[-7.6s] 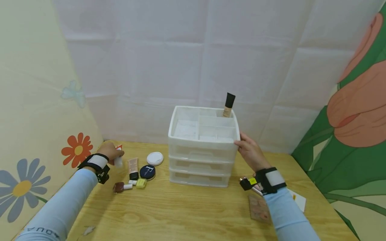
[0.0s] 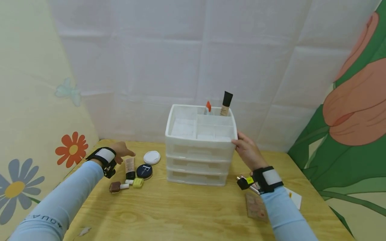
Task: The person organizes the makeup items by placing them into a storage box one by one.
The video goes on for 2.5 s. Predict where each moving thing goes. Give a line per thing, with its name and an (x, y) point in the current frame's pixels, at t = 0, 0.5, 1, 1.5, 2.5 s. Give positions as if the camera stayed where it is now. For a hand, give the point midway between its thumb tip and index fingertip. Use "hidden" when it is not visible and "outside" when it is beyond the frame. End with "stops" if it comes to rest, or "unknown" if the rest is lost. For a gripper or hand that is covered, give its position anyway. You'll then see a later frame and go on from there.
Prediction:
peach tube with black cap: (130, 168) (130, 168) (130, 169) (130, 170) (124, 143)
left hand: (138, 153) (137, 161) (139, 162) (140, 165) (134, 137)

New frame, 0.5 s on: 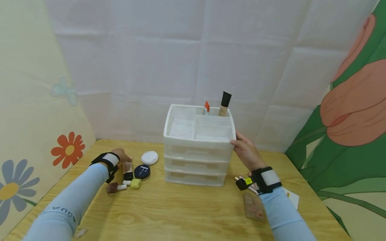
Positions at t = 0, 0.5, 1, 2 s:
peach tube with black cap: (128, 169) (127, 170) (128, 171) (121, 143)
left hand: (135, 161) (137, 163) (138, 166) (131, 137)

